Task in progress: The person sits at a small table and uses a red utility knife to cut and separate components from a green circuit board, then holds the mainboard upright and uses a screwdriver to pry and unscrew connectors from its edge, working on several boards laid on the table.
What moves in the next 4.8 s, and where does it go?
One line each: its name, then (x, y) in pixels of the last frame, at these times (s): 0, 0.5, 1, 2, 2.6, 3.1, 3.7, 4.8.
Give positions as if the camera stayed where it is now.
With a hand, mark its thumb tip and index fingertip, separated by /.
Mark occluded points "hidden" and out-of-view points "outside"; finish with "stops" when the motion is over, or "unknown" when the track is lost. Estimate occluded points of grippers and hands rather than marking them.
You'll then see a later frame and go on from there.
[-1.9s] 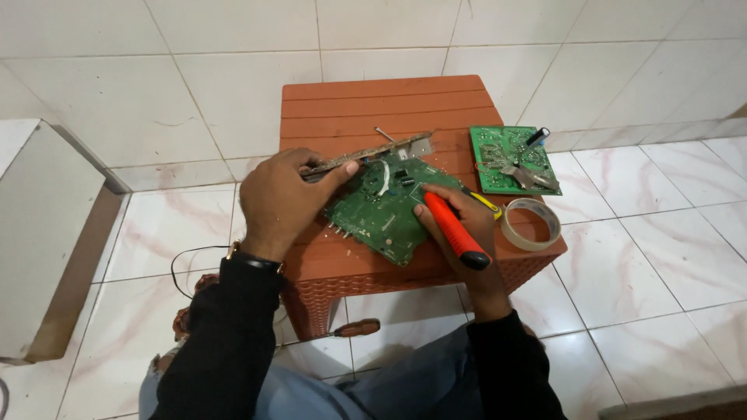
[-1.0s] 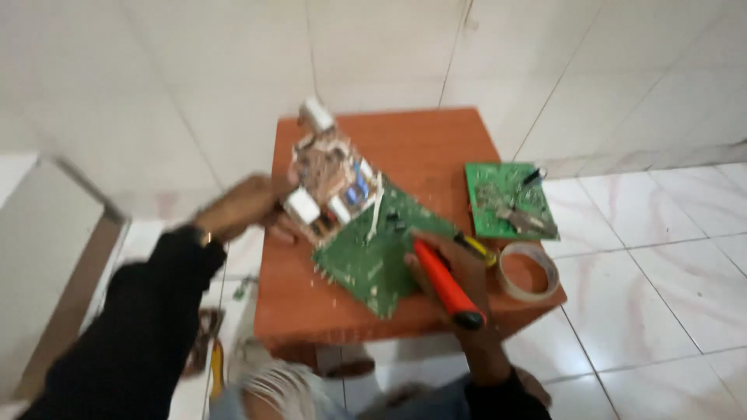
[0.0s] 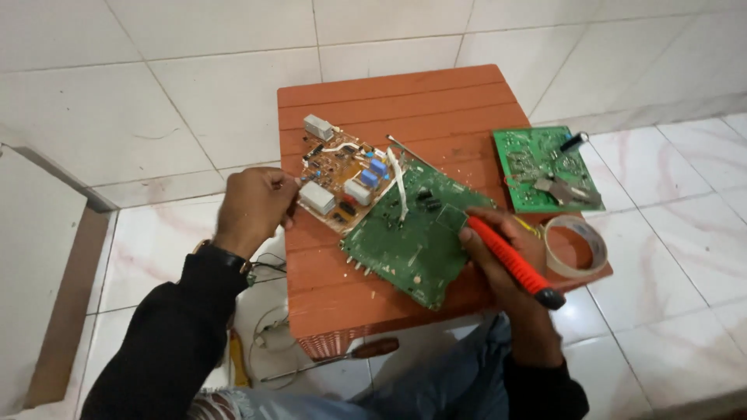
red utility knife: (511, 257) (498, 271) (517, 258) (535, 204) (506, 184) (490, 194) (460, 218) (458, 213)
left hand: (290, 185)/(297, 194) (337, 155)/(344, 155) (393, 168)/(395, 161) (392, 207)/(391, 198) (381, 200)/(382, 191) (376, 199)/(382, 188) (368, 197)/(377, 186) (380, 196)/(377, 193)
right hand: (464, 234)/(471, 216) (451, 249)/(456, 224) (473, 231)/(463, 218) (490, 175)/(484, 156) (457, 184)/(454, 174) (439, 197)/(435, 190) (413, 226)/(410, 215) (410, 219)/(408, 213)

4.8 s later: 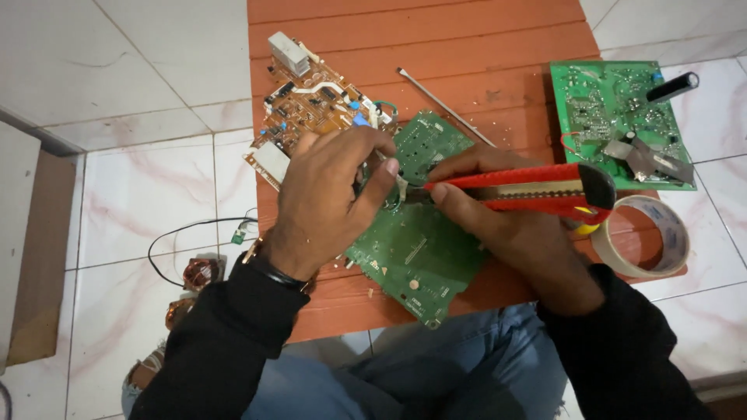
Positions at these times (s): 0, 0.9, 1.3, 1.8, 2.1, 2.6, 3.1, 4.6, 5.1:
large green mainboard: (420, 228) (420, 228) (420, 228) (428, 207) (424, 203) (410, 145) (346, 109) (353, 115) (351, 102)
red utility knife: (514, 190) (577, 180) (590, 174) (576, 174) (589, 171) (680, 175) (511, 180) (428, 202) (428, 202)
long screwdriver with black and yellow handle: (481, 135) (481, 135) (481, 135) (481, 135) (481, 135) (481, 135) (481, 135) (509, 143) (484, 288)
left hand: (397, 163)/(392, 155) (391, 169)/(393, 154) (393, 174)/(401, 133) (448, 369)/(442, 272) (427, 323)/(434, 264) (330, 217)/(347, 173) (226, 108)/(260, 157) (287, 143)/(313, 152) (277, 145)/(297, 130)
right hand: (440, 194)/(437, 183) (503, 151)/(516, 123) (527, 127)/(543, 96) (501, 146)/(525, 115) (518, 137)/(534, 109) (638, 112)/(649, 80) (453, 166)/(473, 129) (526, 165)/(527, 155) (509, 342)/(487, 304)

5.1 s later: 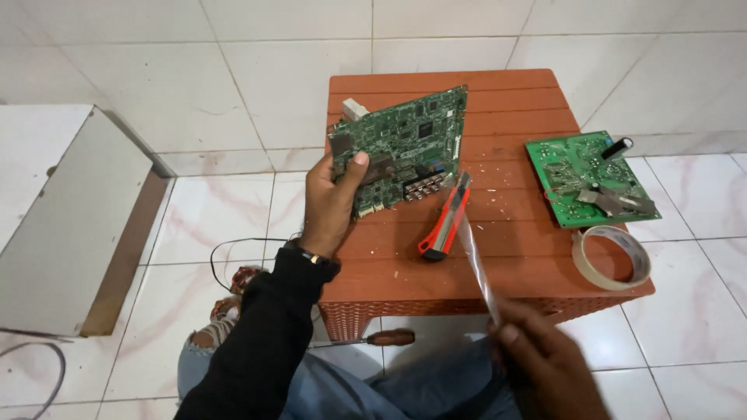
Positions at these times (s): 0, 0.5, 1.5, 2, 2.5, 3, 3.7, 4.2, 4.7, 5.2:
long screwdriver with black and yellow handle: (487, 294) (461, 297) (467, 295) (476, 292) (507, 277) (540, 258) (521, 209) (504, 259) (487, 281) (492, 284)
right hand: (506, 336)/(489, 311) (470, 352)/(464, 297) (481, 335)/(469, 296) (491, 341)/(479, 297) (565, 312)/(530, 293) (589, 313)/(556, 277) (609, 215)/(586, 229) (570, 340)/(533, 321) (530, 360)/(515, 356) (532, 366)/(517, 369)

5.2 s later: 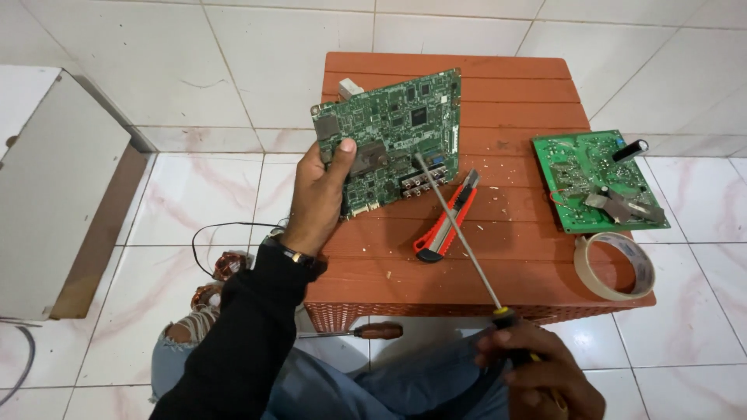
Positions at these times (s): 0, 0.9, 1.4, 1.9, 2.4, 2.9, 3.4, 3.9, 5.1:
long screwdriver with black and yellow handle: (490, 289) (479, 288) (478, 285) (501, 265) (524, 213) (518, 193) (512, 241) (501, 276) (500, 271)
left hand: (347, 147)/(356, 154) (347, 145)/(349, 162) (348, 146)/(349, 164) (347, 148)/(359, 158) (348, 148)/(354, 166) (351, 151)/(363, 144) (348, 148)/(349, 167) stops
right hand: (530, 382)/(512, 383) (515, 372)/(502, 371) (515, 373)/(499, 366) (583, 351)/(529, 341) (670, 222)/(585, 266) (659, 212)/(610, 175) (621, 296)/(563, 301) (589, 365)/(542, 359) (579, 357)/(538, 349)

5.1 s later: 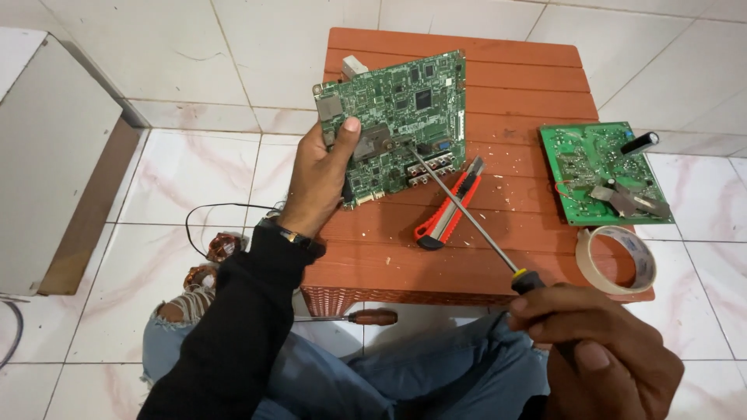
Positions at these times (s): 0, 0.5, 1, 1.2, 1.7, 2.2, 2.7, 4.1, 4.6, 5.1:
long screwdriver with black and yellow handle: (508, 261) (508, 263) (511, 250) (529, 226) (542, 181) (550, 163) (529, 264) (540, 234) (526, 196) (523, 216)
left hand: (352, 124)/(350, 148) (352, 125)/(354, 144) (351, 127)/(364, 129) (354, 129)/(366, 133) (358, 129)/(369, 130) (359, 130)/(377, 119) (353, 125)/(361, 136) (357, 130)/(368, 118) (360, 130)/(371, 128) (353, 127)/(365, 120)
right hand: (588, 352)/(545, 342) (588, 353)/(546, 344) (618, 330)/(554, 326) (678, 272)/(590, 285) (719, 165)/(629, 192) (718, 155)/(629, 159) (658, 331)/(597, 333) (683, 284)/(617, 290) (630, 206)/(606, 211) (677, 238)/(591, 260)

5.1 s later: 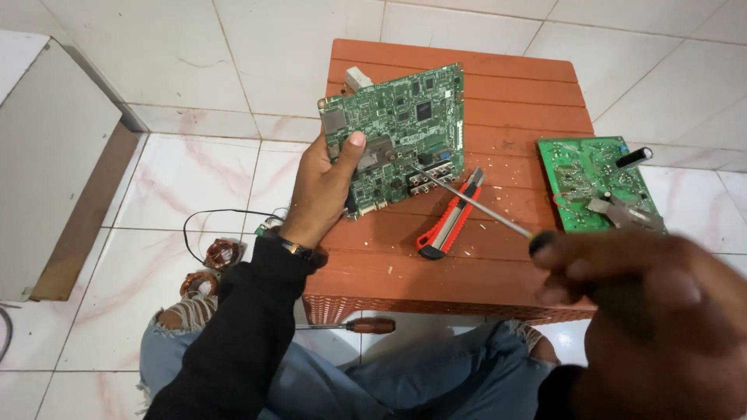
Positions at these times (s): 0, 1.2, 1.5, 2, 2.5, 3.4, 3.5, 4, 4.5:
long screwdriver with black and yellow handle: (525, 233) (540, 233) (543, 173) (546, 184) (555, 257) (525, 262) (519, 268) (526, 281) (533, 280)
left hand: (357, 140)/(368, 132) (358, 141)/(367, 139) (360, 144)/(371, 126) (358, 138)/(368, 140) (358, 138)/(360, 155) (355, 138)/(357, 153) (353, 137)/(363, 139) (359, 136)/(358, 153) (357, 137)/(365, 147)
right hand: (678, 261)/(592, 279) (692, 264)/(624, 266) (720, 139)/(634, 153) (735, 140)/(645, 170) (657, 302)/(645, 309) (665, 341)/(586, 322) (631, 339)/(571, 328) (627, 359)/(582, 345) (658, 351)/(595, 351)

